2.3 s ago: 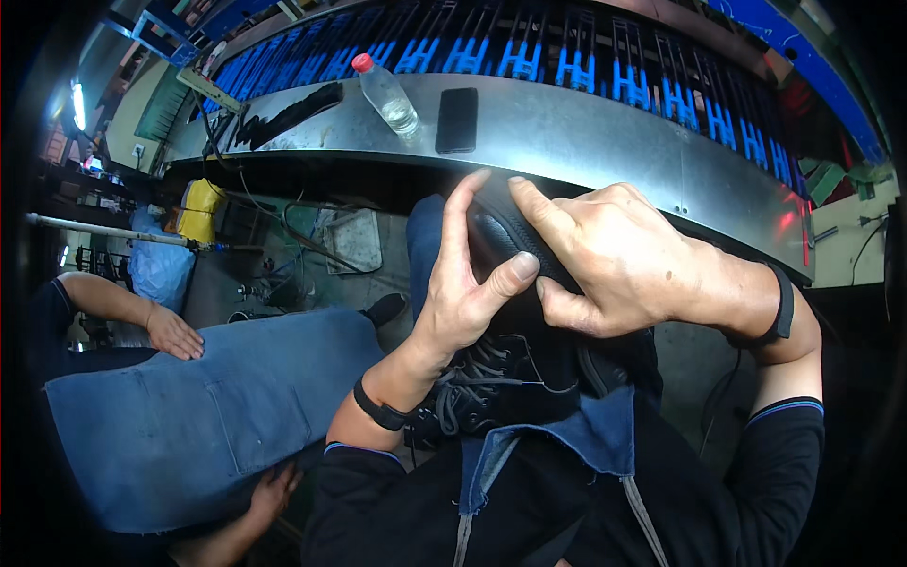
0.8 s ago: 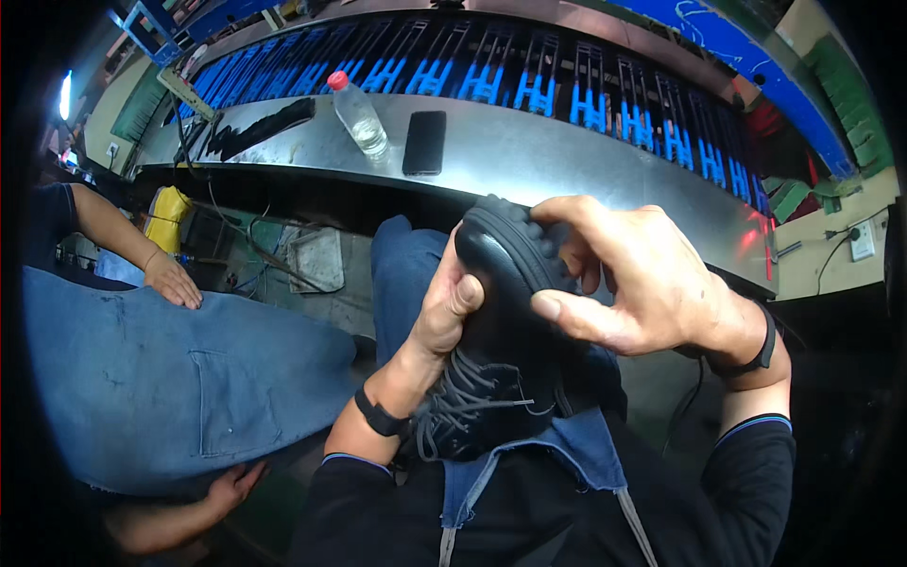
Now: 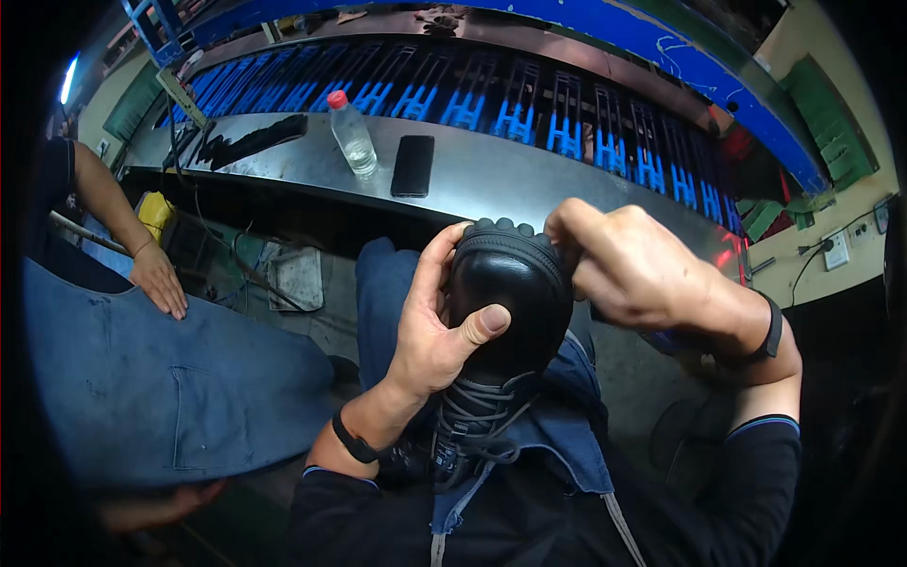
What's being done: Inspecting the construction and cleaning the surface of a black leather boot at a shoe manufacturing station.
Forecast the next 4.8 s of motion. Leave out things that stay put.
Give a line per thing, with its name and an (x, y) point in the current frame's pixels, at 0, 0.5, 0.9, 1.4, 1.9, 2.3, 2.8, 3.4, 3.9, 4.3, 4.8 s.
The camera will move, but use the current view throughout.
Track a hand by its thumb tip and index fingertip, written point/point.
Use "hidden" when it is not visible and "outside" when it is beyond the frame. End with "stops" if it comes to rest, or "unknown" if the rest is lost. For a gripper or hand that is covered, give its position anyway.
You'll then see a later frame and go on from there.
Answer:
black leather lace-up boot: (499, 337) (509, 338) (504, 335) (528, 331) (530, 329) (512, 300) (483, 280) (517, 321) (521, 309) (524, 315) (524, 292)
left hand: (513, 315)/(473, 224) (532, 294)/(488, 224) (516, 307)/(475, 226) (548, 342)/(511, 238) (553, 310)/(520, 232) (522, 272)/(479, 208) (477, 229)/(452, 191) (444, 257)/(469, 254) (514, 261)/(518, 260) (536, 413)/(541, 406) (527, 372)/(536, 357)
right hand: (577, 260)/(563, 233) (567, 243)/(528, 237) (518, 314)/(526, 216) (558, 335)/(539, 271) (557, 303)/(537, 236) (525, 292)/(529, 185) (514, 372)/(521, 318) (521, 251)/(501, 232) (535, 255)/(528, 251) (573, 400)/(575, 392) (575, 353)/(563, 345)

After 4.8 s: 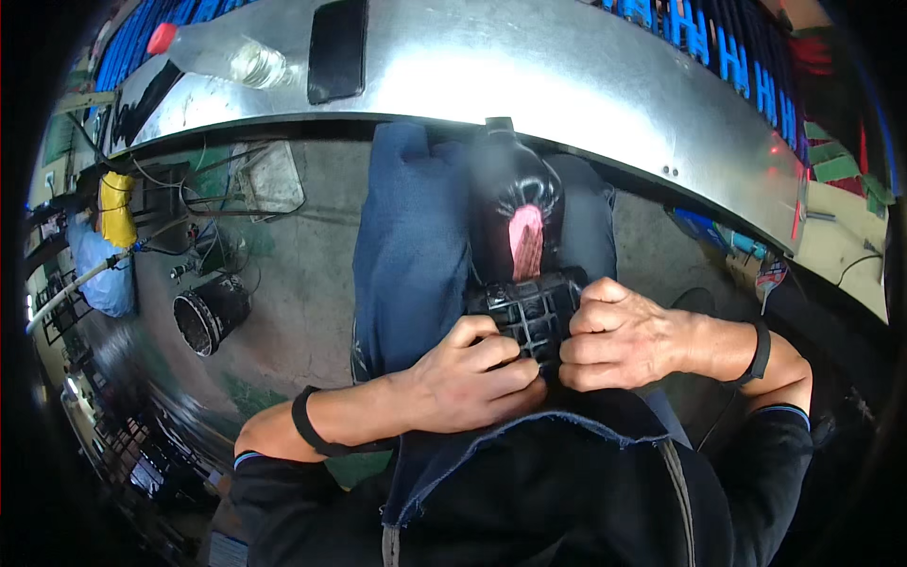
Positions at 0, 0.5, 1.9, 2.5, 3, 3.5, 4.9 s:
black leather lace-up boot: (524, 262) (529, 193) (551, 290) (635, 348) (538, 284) (540, 286) (386, 378)
left hand: (520, 396)/(532, 388) (526, 293)/(516, 215) (543, 323)/(559, 237) (516, 352)/(579, 278) (479, 341)/(511, 322) (447, 283)/(430, 240) (267, 284)/(342, 206)
right hand: (589, 378)/(573, 372) (560, 283)/(562, 195) (559, 314)/(527, 290) (746, 342)/(725, 225) (618, 301)/(627, 228) (619, 306)/(624, 235) (595, 384)/(573, 332)

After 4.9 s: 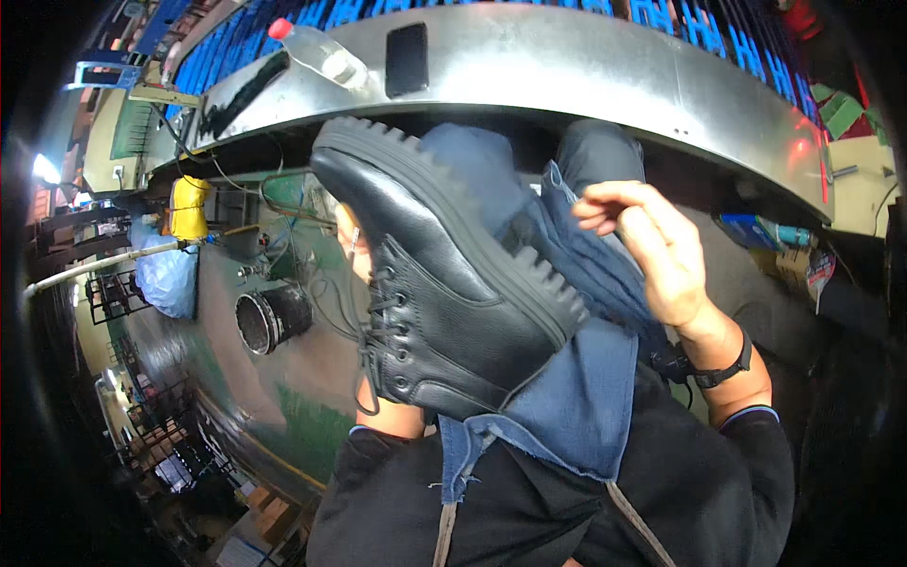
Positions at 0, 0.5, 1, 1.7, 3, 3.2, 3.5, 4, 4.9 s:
black leather lace-up boot: (439, 283) (477, 221) (596, 218) (575, 177) (591, 141) (589, 147) (581, 159) (566, 175) (551, 190)
left hand: (355, 182)/(420, 131) (383, 224)/(426, 90) (594, 209)/(529, 108) (573, 157)/(544, 93) (606, 149)/(571, 97) (605, 157)/(571, 105) (581, 145)/(549, 80) (568, 140)/(537, 94) (535, 145)/(492, 98)
right hand: (615, 221)/(589, 185) (488, 251)/(549, 116) (588, 228)/(617, 85) (585, 154)/(577, 86) (548, 74)/(562, 115) (552, 80)/(548, 117) (567, 59)/(528, 70) (572, 81)/(539, 80) (560, 107)/(534, 113)

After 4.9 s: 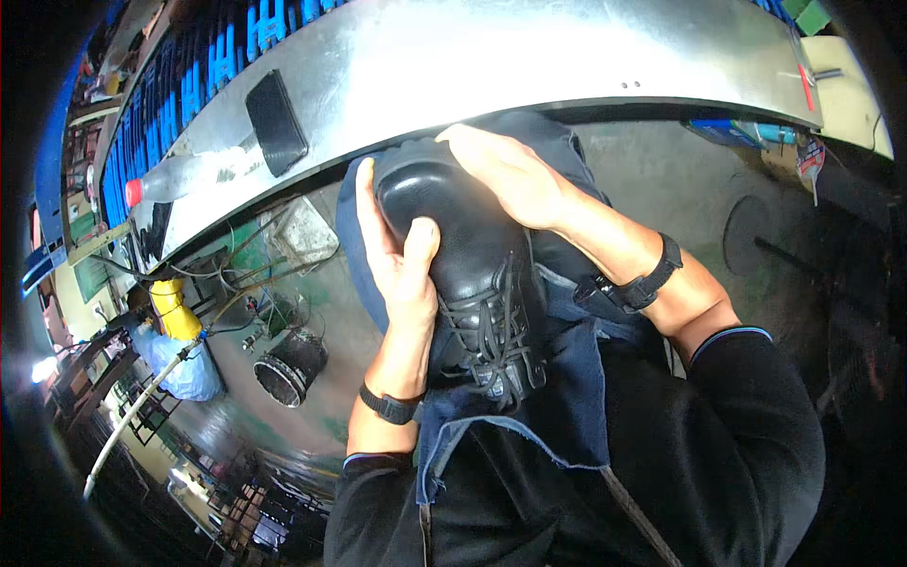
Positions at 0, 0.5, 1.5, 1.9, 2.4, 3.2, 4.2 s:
black leather lace-up boot: (475, 262) (502, 266) (496, 210) (503, 225) (494, 267) (487, 441) (414, 337)
left hand: (434, 222)/(365, 164) (488, 217)/(413, 139) (532, 203)/(446, 129) (535, 214)/(453, 155) (488, 254)/(436, 197) (433, 501)/(379, 342) (294, 283)/(312, 249)
right hand: (450, 147)/(426, 153) (490, 212)/(474, 93) (514, 184)/(468, 142) (518, 185)/(466, 124) (481, 202)/(467, 124) (602, 416)/(494, 304) (372, 242)/(352, 247)

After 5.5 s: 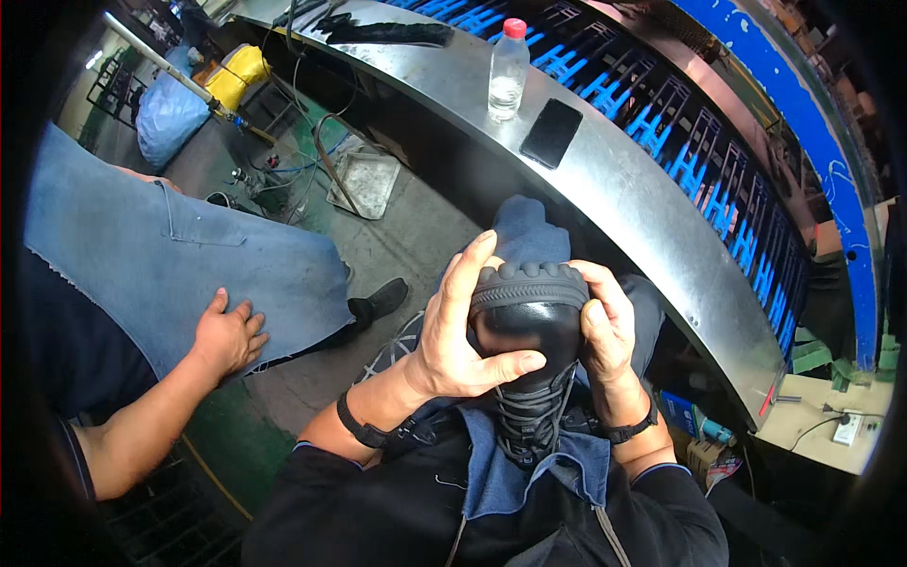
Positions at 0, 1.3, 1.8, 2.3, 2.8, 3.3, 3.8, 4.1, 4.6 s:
black leather lace-up boot: (530, 354) (518, 439) (538, 434) (515, 385) (598, 396) (618, 333) (578, 337) (585, 337) (583, 265)
right hand: (578, 308)/(560, 268) (524, 304)/(533, 263) (533, 314)/(543, 270) (523, 381)/(549, 312) (650, 385)/(630, 340) (619, 336)/(585, 324) (551, 339)/(528, 340) (577, 267)/(548, 281) (591, 213)/(609, 209)

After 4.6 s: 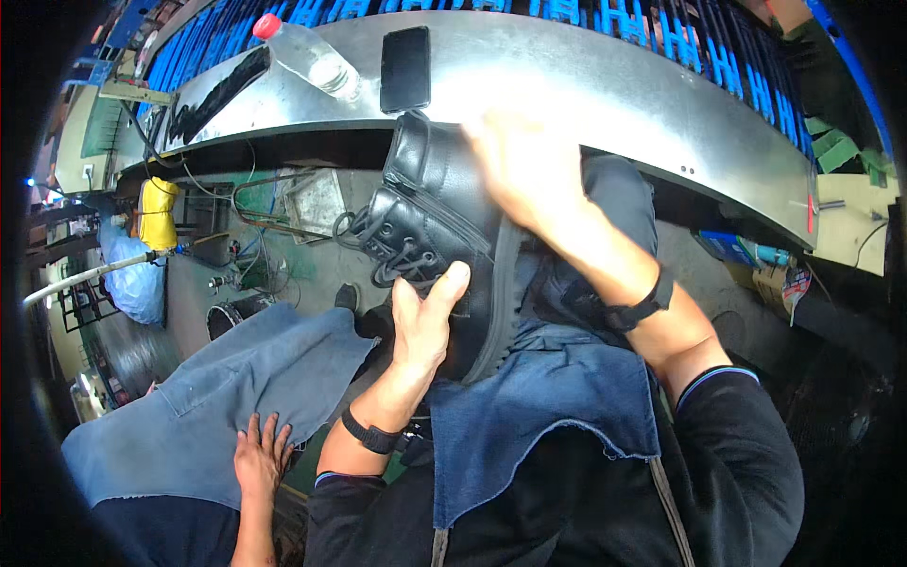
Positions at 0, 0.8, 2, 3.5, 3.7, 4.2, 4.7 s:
black leather lace-up boot: (446, 241) (209, 459) hidden hidden hidden hidden hidden
left hand: (461, 272)/(460, 245) (236, 391)/(240, 376) (274, 322)/(276, 308) (467, 265)/(443, 238) (484, 244)/(463, 213) (489, 235)/(474, 206) (480, 231)/(462, 203)
right hand: (465, 139)/(486, 118) (572, 232)/(558, 183) (568, 120)/(552, 101) (634, 142)/(631, 131) (614, 153)/(610, 136) (609, 167)/(611, 154) unknown

